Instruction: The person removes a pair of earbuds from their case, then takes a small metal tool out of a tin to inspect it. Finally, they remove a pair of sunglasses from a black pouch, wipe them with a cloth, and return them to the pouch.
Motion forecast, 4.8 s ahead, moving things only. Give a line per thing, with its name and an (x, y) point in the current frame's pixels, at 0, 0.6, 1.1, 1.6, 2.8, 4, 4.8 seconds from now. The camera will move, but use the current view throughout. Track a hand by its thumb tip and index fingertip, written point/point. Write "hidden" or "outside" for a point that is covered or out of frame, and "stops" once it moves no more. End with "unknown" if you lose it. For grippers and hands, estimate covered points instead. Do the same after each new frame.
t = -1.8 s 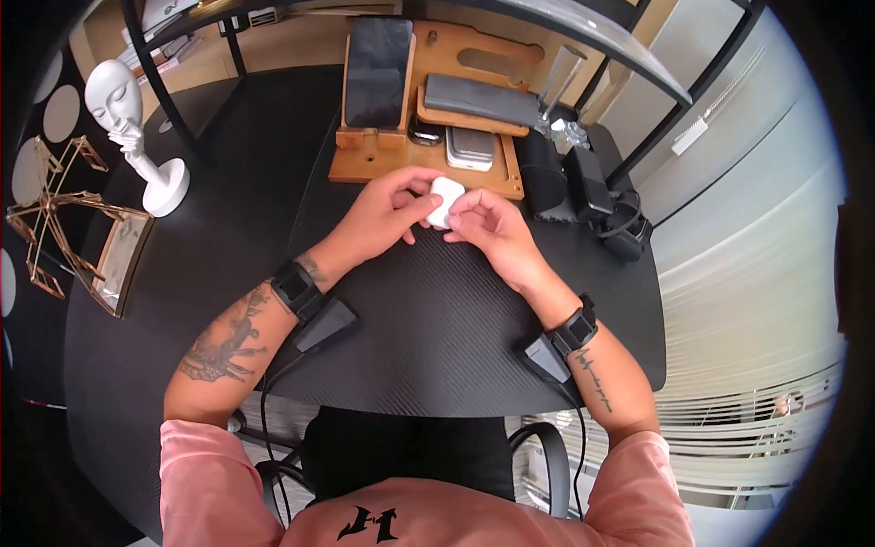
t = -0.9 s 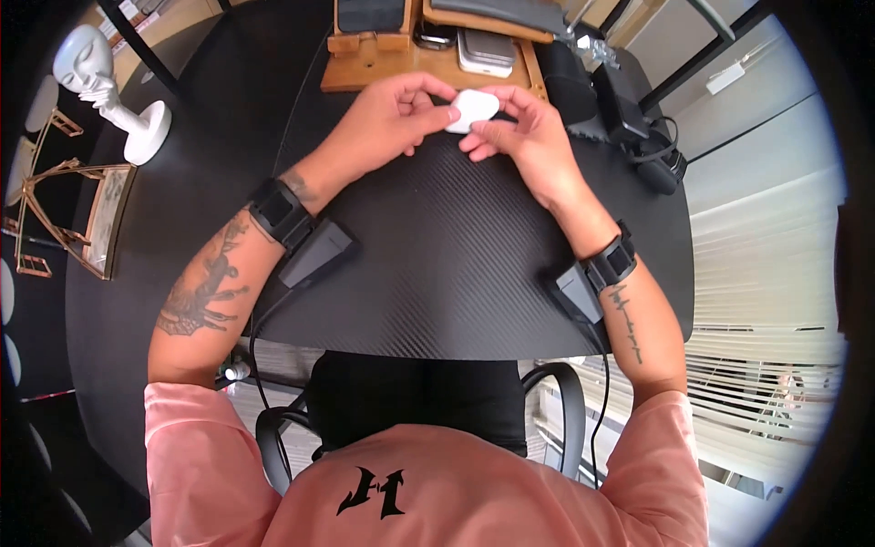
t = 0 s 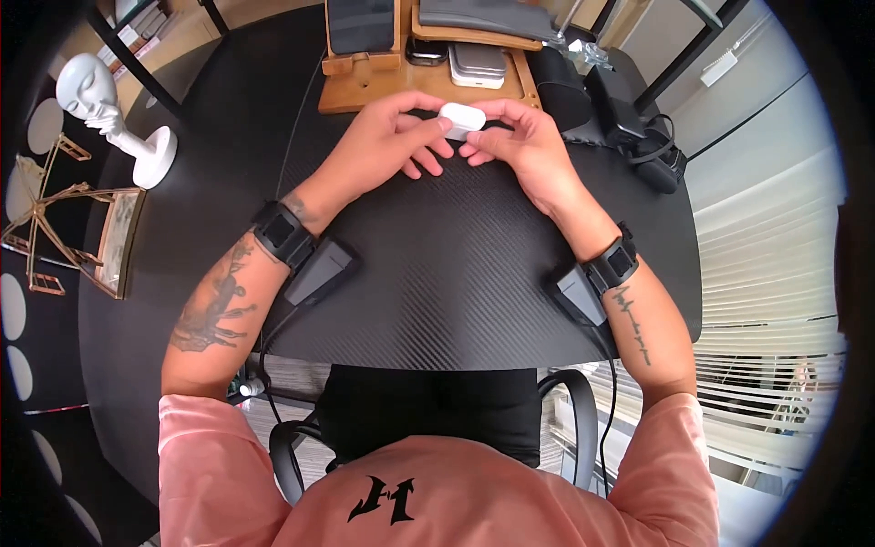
left hand: (443, 124)/(449, 116) (443, 122)/(447, 112) (441, 105)/(442, 124) (429, 97)/(431, 117) (443, 127)/(442, 113) (444, 131)/(442, 114) (446, 134)/(443, 116)
right hand: (474, 135)/(467, 111) (472, 131)/(465, 109) (473, 119)/(461, 117) (469, 139)/(478, 88) (468, 138)/(466, 115) (471, 134)/(474, 118) (475, 125)/(473, 119)

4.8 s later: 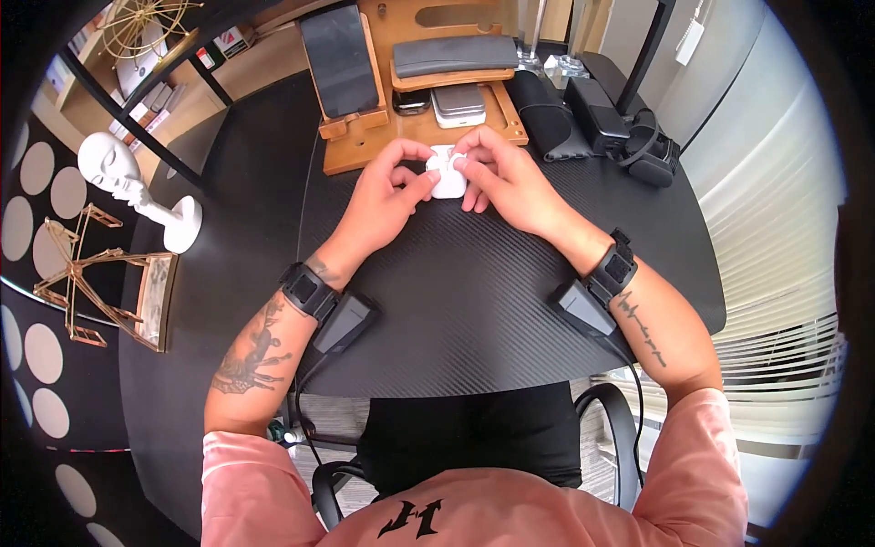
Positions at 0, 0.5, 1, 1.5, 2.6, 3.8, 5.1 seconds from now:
white earbud charging case: (447, 178) (446, 180) (447, 180) (445, 180) (445, 182) (447, 183) (449, 205)
white wireless earbud: (433, 164) (433, 163) (433, 162) (431, 163) (431, 161) (433, 161) (415, 145)
white wireless earbud: (457, 160) (459, 159) (458, 158) (457, 160) (456, 162) (458, 160) (470, 147)
left hand: (435, 178)/(431, 162) (435, 173)/(432, 159) (436, 177)/(432, 161) (436, 175)/(431, 159) (434, 171)/(431, 159) (435, 172)/(434, 159) (412, 155)/(413, 140)
right hand: (459, 166)/(457, 160) (460, 162)/(459, 159) (460, 160)/(461, 160) (460, 161)/(460, 160) (456, 165)/(458, 163) (459, 162)/(461, 161) (471, 146)/(467, 139)

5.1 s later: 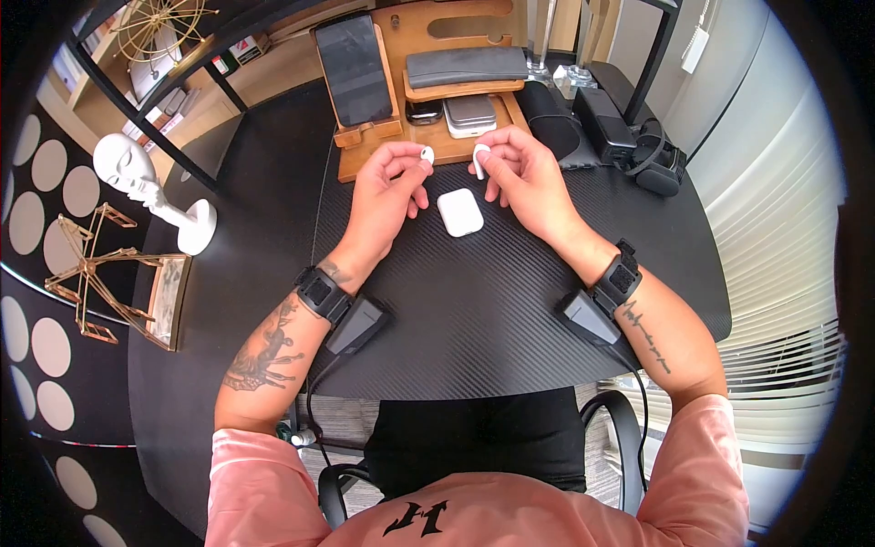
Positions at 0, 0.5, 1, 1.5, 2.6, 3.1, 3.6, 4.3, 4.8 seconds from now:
white earbud charging case: (459, 212) (459, 212) (459, 212) (459, 212) (459, 212) (459, 212) (474, 219) (450, 220) (420, 247)
white wireless earbud: (427, 156) (439, 163) (438, 164) (438, 166) (280, 175) (247, 205) stops
white wireless earbud: (480, 157) (474, 159) (469, 166) (471, 172) hidden hidden (268, 187) stops
left hand: (424, 165)/(425, 150) (436, 172)/(431, 151) (438, 175)/(444, 161) (446, 176)/(448, 162) (285, 177)/(279, 174) (320, 160)/(312, 146) (473, 225)/(462, 192) (450, 241)/(451, 191) (420, 272)/(432, 200)
right hand: (481, 157)/(477, 150) (482, 165)/(471, 149) (483, 171)/(470, 150) (469, 181)/(465, 171) (470, 187)/(467, 178) (473, 181)/(473, 174) (475, 175)/(475, 172) (463, 191)/(458, 192) (467, 213)/(458, 189)

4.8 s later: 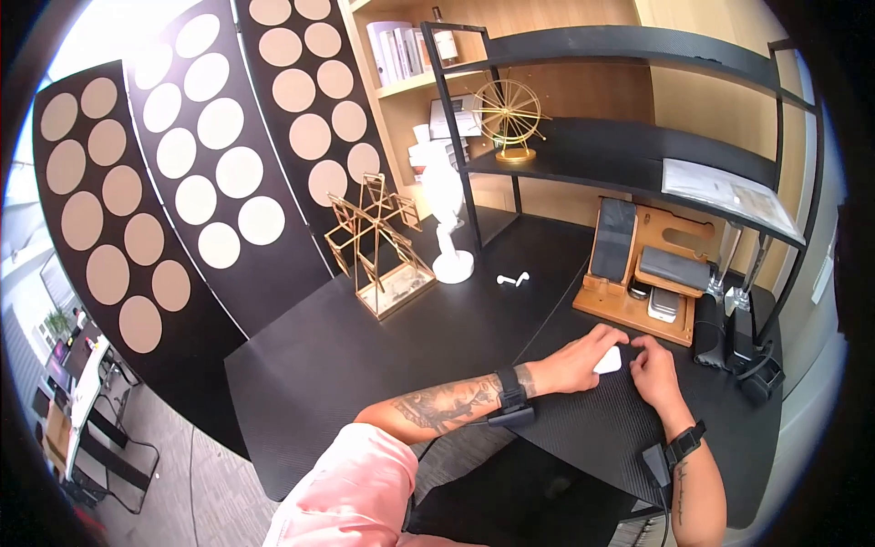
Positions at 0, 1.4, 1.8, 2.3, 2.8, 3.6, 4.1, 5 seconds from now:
white earbud charging case: (607, 360) (543, 318) (553, 318) (595, 334) (541, 290) (531, 288) stops
left hand: (595, 377)/(625, 338) (538, 329)/(543, 311) (552, 330)/(556, 305) (593, 349)/(602, 320) (541, 297)/(542, 284) (676, 303)/(679, 289) (665, 331)/(676, 303) (667, 329)/(669, 317)
right hand: (634, 361)/(637, 344) (629, 351)/(631, 341) (628, 353)/(631, 339) (614, 369)/(615, 331) (628, 357)/(635, 326) (633, 353)/(635, 346) stops

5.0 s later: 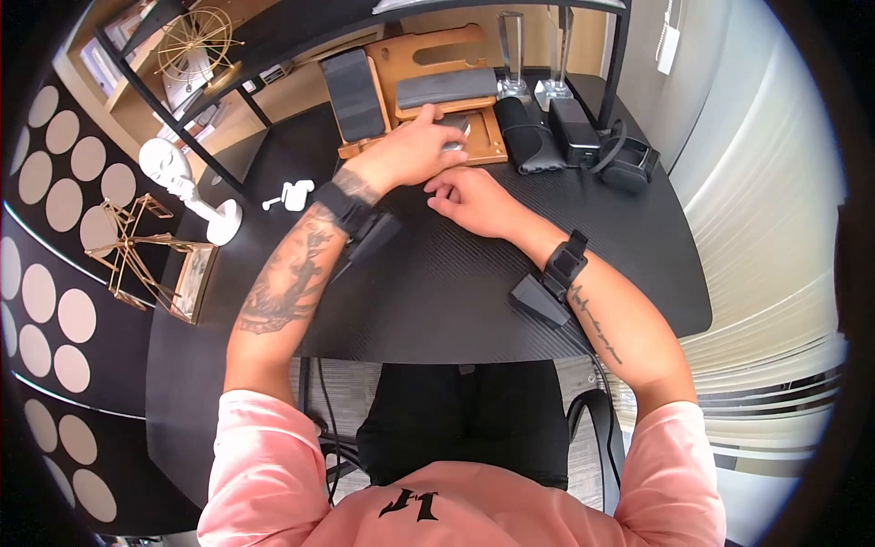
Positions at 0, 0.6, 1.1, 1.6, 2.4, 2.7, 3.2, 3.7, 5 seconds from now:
white magnetic power bank: (455, 141) (455, 150) (422, 175) (442, 172) (443, 180) (442, 180) (445, 161) (434, 199) (412, 209)
metal tin base with tool in foam insert: (453, 134) (448, 144) (444, 163) (439, 184) (449, 188) (448, 189) (436, 184) (387, 160) (445, 183)
silver metal tin lid: (451, 129) (445, 139) (440, 161) (434, 187) (441, 192) (441, 193) (429, 189) (381, 164) (436, 186)
left hand: (460, 157)/(459, 142) (443, 164)/(428, 142) (380, 150)/(415, 159) (380, 155)/(421, 187) (412, 189)/(421, 194) (412, 187)/(423, 193) (397, 176)/(420, 193) (334, 153)/(375, 162) (408, 184)/(420, 171)
right hand: (433, 204)/(434, 196) (432, 192)/(436, 198) (436, 179)/(454, 161) (422, 213)/(428, 169) (421, 196)/(421, 181) (420, 195)/(422, 183) (439, 158)/(422, 174) (433, 225)/(440, 180) (417, 203)/(424, 171)

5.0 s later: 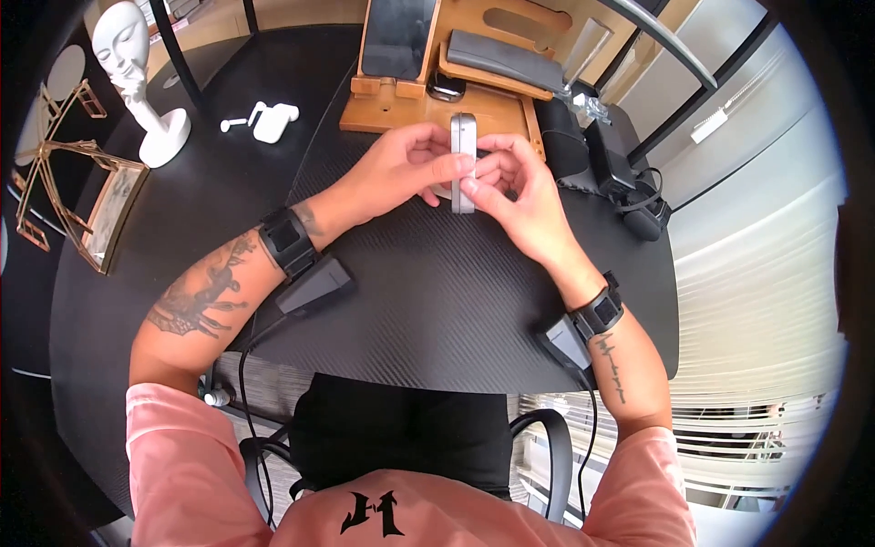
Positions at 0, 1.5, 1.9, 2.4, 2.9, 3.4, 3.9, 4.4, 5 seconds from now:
metal tin base with tool in foam insert: (468, 164) (470, 163) (469, 163) (489, 151) (489, 158) (483, 169) (461, 157) (464, 155) (473, 167)
silver metal tin lid: (457, 164) (459, 164) (457, 162) (439, 150) (438, 162) hidden hidden hidden hidden
left hand: (464, 159)/(466, 144) (464, 157)/(471, 146) (462, 156)/(468, 135) (432, 125)/(453, 134) (432, 125)/(459, 112) (478, 170)/(480, 123) (451, 150)/(460, 118) (449, 127)/(459, 134) (440, 137)/(448, 136)
right hand: (463, 186)/(476, 148) (468, 181)/(477, 147) (467, 183)/(476, 141) (522, 142)/(484, 154) (517, 143)/(483, 152) (501, 152)/(478, 145) (500, 155)/(468, 159) (497, 156)/(472, 163) (505, 150)/(486, 159)

